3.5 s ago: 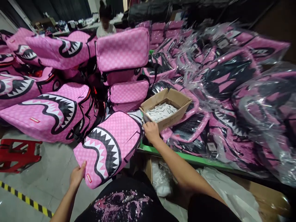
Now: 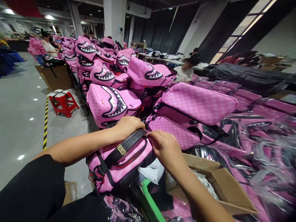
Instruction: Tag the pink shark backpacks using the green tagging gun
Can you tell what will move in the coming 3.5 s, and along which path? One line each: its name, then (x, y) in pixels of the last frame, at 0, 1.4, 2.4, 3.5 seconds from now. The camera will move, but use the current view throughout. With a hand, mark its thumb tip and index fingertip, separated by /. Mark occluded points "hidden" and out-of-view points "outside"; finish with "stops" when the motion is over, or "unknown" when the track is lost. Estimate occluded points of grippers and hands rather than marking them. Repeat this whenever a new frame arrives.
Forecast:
pink shark backpack: (121, 158) (142, 160) (147, 165) (147, 131)
left hand: (144, 133)/(142, 132) (167, 131)/(160, 136) (179, 131)/(170, 135) (154, 98)/(158, 98)
right hand: (149, 137)/(146, 138) (150, 177)/(148, 182) (154, 181)/(152, 184) (151, 146)/(171, 141)

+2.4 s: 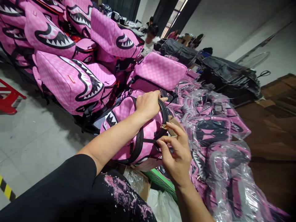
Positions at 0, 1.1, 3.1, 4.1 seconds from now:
pink shark backpack: (135, 133) (127, 105) (122, 115) hidden
left hand: (169, 96)/(159, 102) (136, 68)/(138, 68) unknown
right hand: (162, 140)/(160, 143) (140, 117)/(156, 108) (72, 124)/(77, 122) (63, 123)/(64, 124)

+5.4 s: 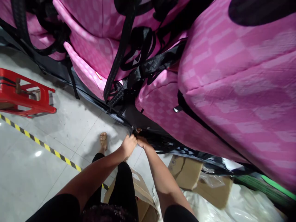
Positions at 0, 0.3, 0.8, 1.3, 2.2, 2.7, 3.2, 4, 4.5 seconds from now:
thin grey cable: hidden hidden hidden hidden hidden hidden (104, 113) (105, 149) (98, 176)
left hand: (136, 145)/(135, 143) (126, 129)/(129, 124) (117, 127)/(116, 126) (118, 127)/(115, 126) (110, 130)/(109, 128) (107, 130)/(112, 125) (108, 129)/(110, 125) (101, 123)/(108, 130) (97, 149)/(98, 151)
right hand: (132, 140)/(133, 138) (131, 139)/(132, 137) (130, 137)/(132, 135) (133, 136)/(135, 134) (109, 121)/(111, 120) unknown

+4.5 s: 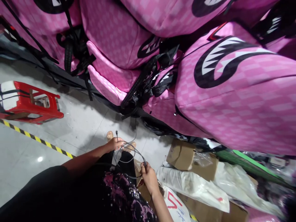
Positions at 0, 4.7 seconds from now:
left hand: (125, 142)/(124, 143) (194, 143)/(194, 139)
right hand: (141, 163)/(140, 164) (187, 146)/(183, 144)

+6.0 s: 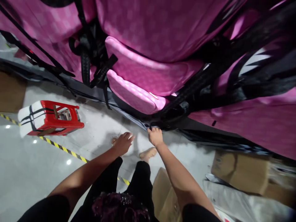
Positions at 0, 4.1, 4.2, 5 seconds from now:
red and black thread snips: hidden (163, 136) (165, 136) outside
right hand: (146, 133)/(148, 132) (180, 139)/(175, 139) (180, 137)/(176, 139) outside

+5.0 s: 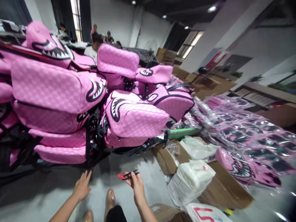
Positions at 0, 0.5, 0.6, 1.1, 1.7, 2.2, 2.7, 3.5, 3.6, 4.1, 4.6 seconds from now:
pink shark backpack: (172, 104) (172, 104) (172, 104) (172, 104) (172, 104) (184, 106) (191, 102) (210, 95) (217, 92) (206, 97) (208, 95)
red and black thread snips: (128, 175) (196, 142) (203, 137) (205, 124) (212, 108) (220, 99) (213, 99) (215, 103) (215, 104) (215, 104) (218, 101)
right hand: (132, 172)/(133, 176) (199, 137)/(194, 140) (203, 131)/(198, 133) (208, 119)/(202, 122) (213, 108)/(207, 109) (219, 99)/(217, 97) (212, 99)/(211, 98) (211, 104)/(213, 100) (211, 104)/(214, 100) (210, 105)/(213, 102) (213, 102)/(215, 98)

